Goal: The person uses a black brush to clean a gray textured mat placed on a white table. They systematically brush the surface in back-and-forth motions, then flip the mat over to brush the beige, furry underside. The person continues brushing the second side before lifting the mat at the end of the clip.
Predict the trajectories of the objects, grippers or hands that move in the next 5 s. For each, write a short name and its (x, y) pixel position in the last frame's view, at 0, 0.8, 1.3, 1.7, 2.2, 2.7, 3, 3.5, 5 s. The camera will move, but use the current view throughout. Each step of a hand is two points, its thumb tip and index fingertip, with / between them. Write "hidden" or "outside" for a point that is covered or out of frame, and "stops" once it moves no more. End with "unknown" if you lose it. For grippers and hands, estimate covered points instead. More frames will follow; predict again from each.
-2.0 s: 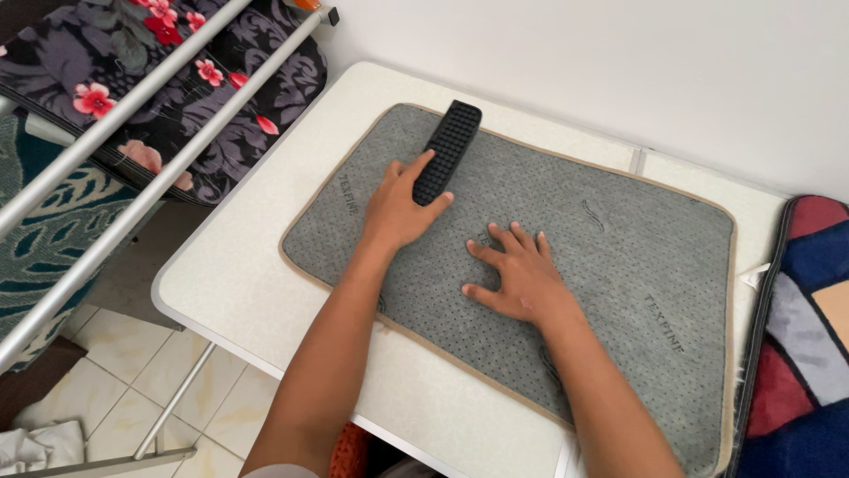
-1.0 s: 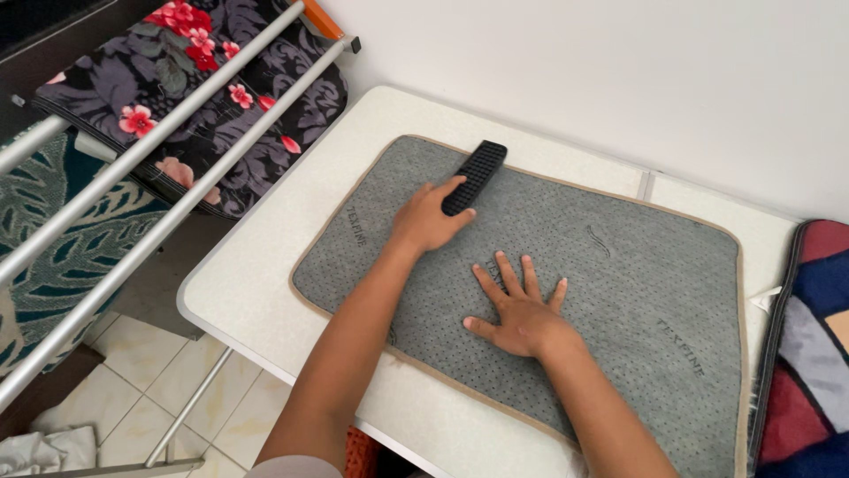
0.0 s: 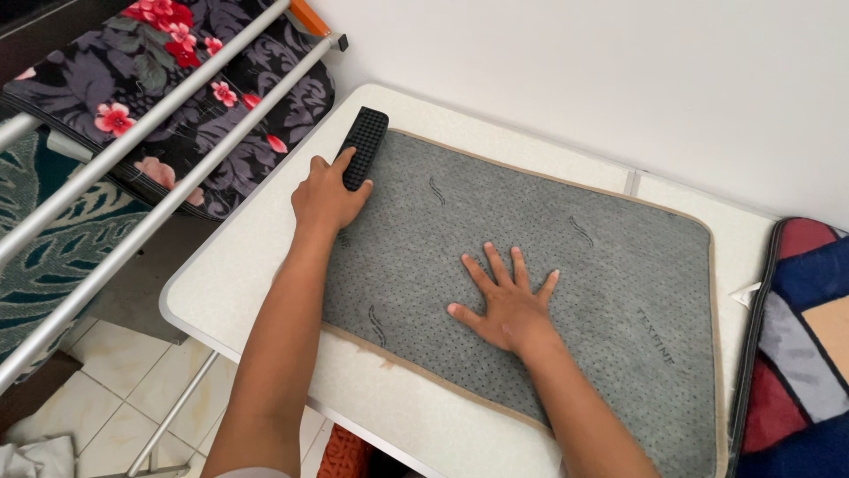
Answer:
black brush: (361, 149) (343, 144) (321, 131) (349, 102) (409, 117) (502, 204) (458, 186) (381, 162) (535, 193)
left hand: (369, 187)/(350, 150) (356, 179)/(335, 142) (337, 169)/(311, 128) (356, 154)/(332, 102) (417, 168)/(394, 125) (493, 250)/(488, 203) (458, 228)/(443, 188) (395, 196)/(365, 165) (533, 228)/(524, 194)
right hand: (448, 311)/(466, 260) (448, 309)/(468, 259) (449, 311)/(468, 260) (449, 312)/(468, 260) (450, 311)/(469, 261) (451, 312)/(472, 263) (452, 314)/(469, 263) (450, 313)/(468, 262) (546, 256)/(577, 226)

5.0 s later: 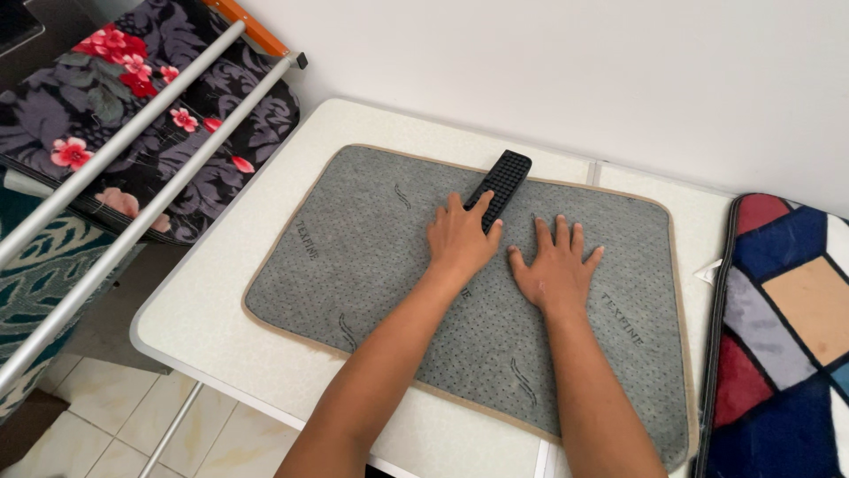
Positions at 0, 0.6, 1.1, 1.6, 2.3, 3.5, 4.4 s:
black brush: (496, 191) (416, 181) (304, 170) (374, 128) (494, 184) (514, 198) (416, 172)
left hand: (497, 225)/(486, 193) (419, 212)/(406, 185) (323, 187)/(296, 172) (387, 161)/(364, 133) (496, 215)/(482, 187) (512, 233)/(500, 198) (421, 203)/(404, 178)

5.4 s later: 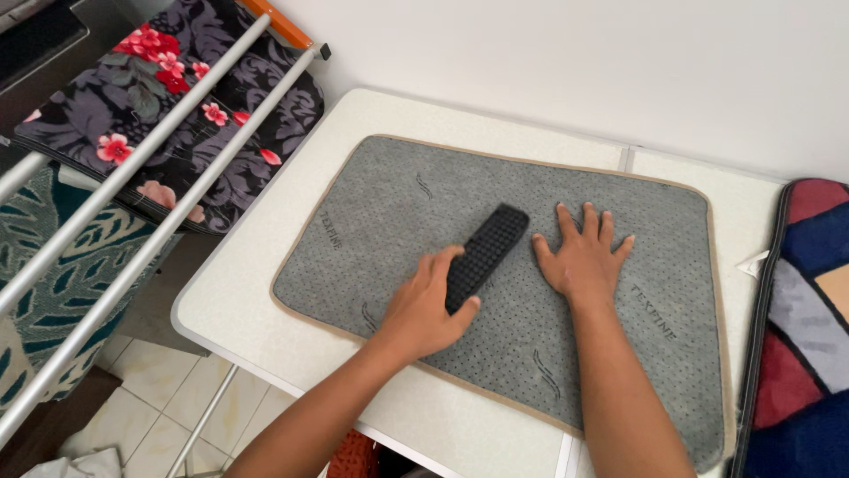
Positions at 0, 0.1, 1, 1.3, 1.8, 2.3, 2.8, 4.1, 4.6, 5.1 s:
black brush: (483, 258) (480, 269) (325, 232) (281, 224) (380, 289) (460, 308) (401, 281) (361, 284) (288, 260) (316, 260)
left hand: (473, 301)/(457, 248) (470, 317)/(455, 269) (332, 270)/(306, 244) (297, 258)/(264, 237) (391, 338)/(362, 303) (465, 371)/(451, 323) (407, 341)/(390, 297) (358, 343)/(350, 297) (302, 311)/(279, 275) (338, 310)/(311, 278)
right hand: (537, 241)/(564, 209) (537, 241)/(565, 209) (541, 240)/(569, 209) (542, 239)/(570, 207) (513, 306)/(520, 258) (509, 363)/(509, 313) (514, 368)/(512, 317) stops

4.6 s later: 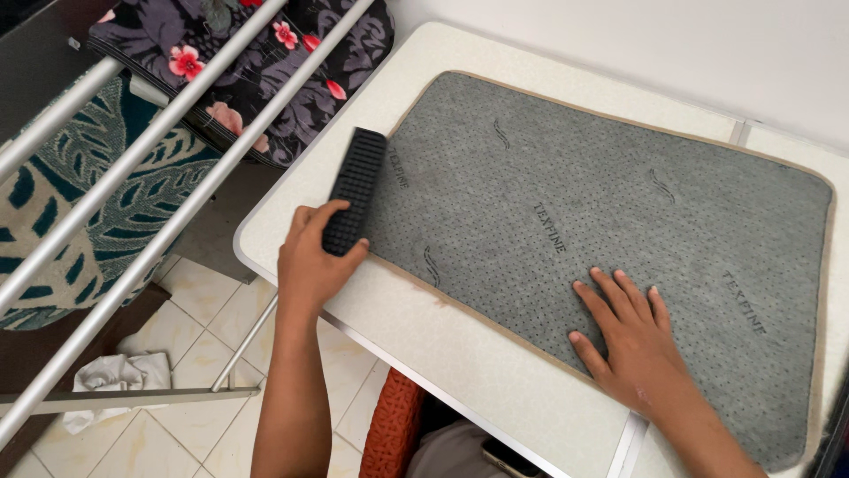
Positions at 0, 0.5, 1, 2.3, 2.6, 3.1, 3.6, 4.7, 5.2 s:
black brush: (354, 191) (384, 194) (466, 225) (393, 202) (348, 202) (274, 203) (492, 251) (335, 176) (535, 271)
left hand: (364, 245)/(344, 206) (401, 248)/(377, 212) (472, 283)/(453, 241) (393, 252)/(380, 211) (346, 251)/(335, 213) (287, 250)/(266, 211) (479, 312)/(475, 264) (353, 228)/(326, 189) (519, 331)/(518, 281)

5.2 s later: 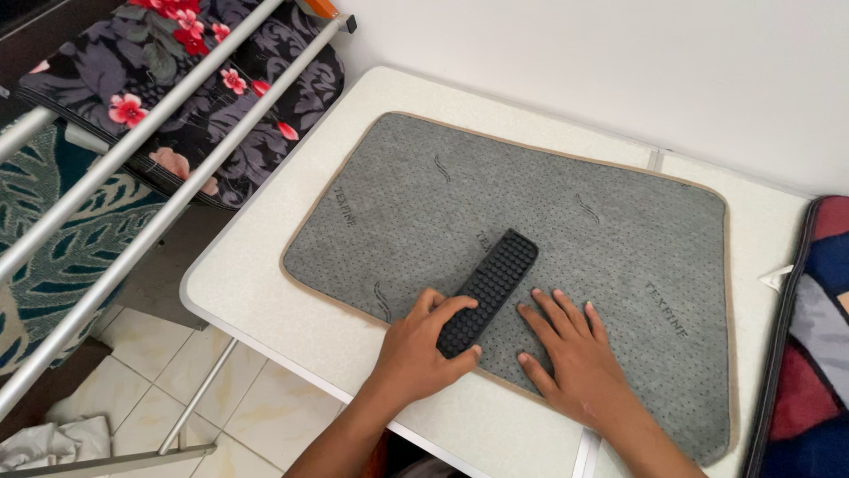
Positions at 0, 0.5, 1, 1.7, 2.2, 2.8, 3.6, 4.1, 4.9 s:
black brush: (487, 293) (396, 258) (315, 247) (234, 231) (554, 220) (577, 227) (643, 254) (724, 259) (623, 263)
gray textured mat with beige trim: (516, 262) (516, 262) (516, 262) (504, 234) stops
left hand: (476, 353)/(472, 304) (395, 311)/(381, 270) (323, 294)/(305, 260) (261, 285)/(222, 245) (560, 277)/(527, 221) (530, 223)/(518, 179) (497, 236)/(492, 197) (495, 240)/(493, 202) (513, 229)/(490, 206)
right hand: (523, 358)/(521, 306) (524, 357)/(522, 305) (524, 358)/(521, 306) (576, 307)/(559, 273) (586, 271)/(604, 264) (559, 267)/(585, 213) (642, 306)/(644, 248) (713, 290)/(762, 231) (630, 319)/(631, 252)

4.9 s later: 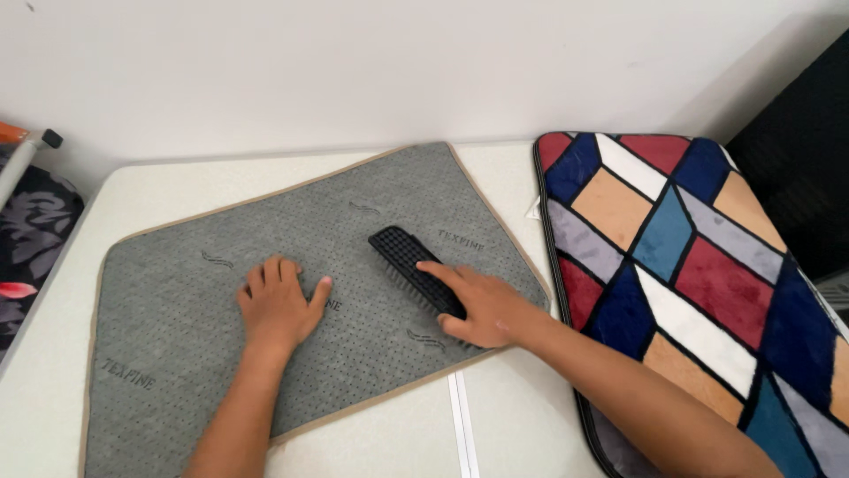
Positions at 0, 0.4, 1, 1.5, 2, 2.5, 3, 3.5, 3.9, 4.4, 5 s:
black brush: (422, 279) (496, 254) (447, 288) (494, 243) (503, 204) (523, 198) (427, 283) (502, 241) (487, 231) (443, 285) (519, 239)
left hand: (325, 285)/(295, 271) (326, 288)/(293, 258) (325, 285)/(302, 253) (325, 284)/(302, 252) (326, 286)/(303, 253) (327, 287)/(305, 254) (327, 285)/(304, 253) (327, 286)/(303, 253) (328, 287)/(304, 254) (326, 287)/(303, 253) (327, 289)/(314, 256)
right hand: (448, 326)/(424, 266) (526, 294)/(495, 236) (490, 328)/(448, 256) (532, 290)/(507, 227) (526, 266)/(528, 193) (540, 255)/(542, 187) (461, 326)/(452, 253) (533, 286)/(526, 236) (493, 277)/(497, 200) (472, 330)/(440, 267) (528, 274)/(525, 215)

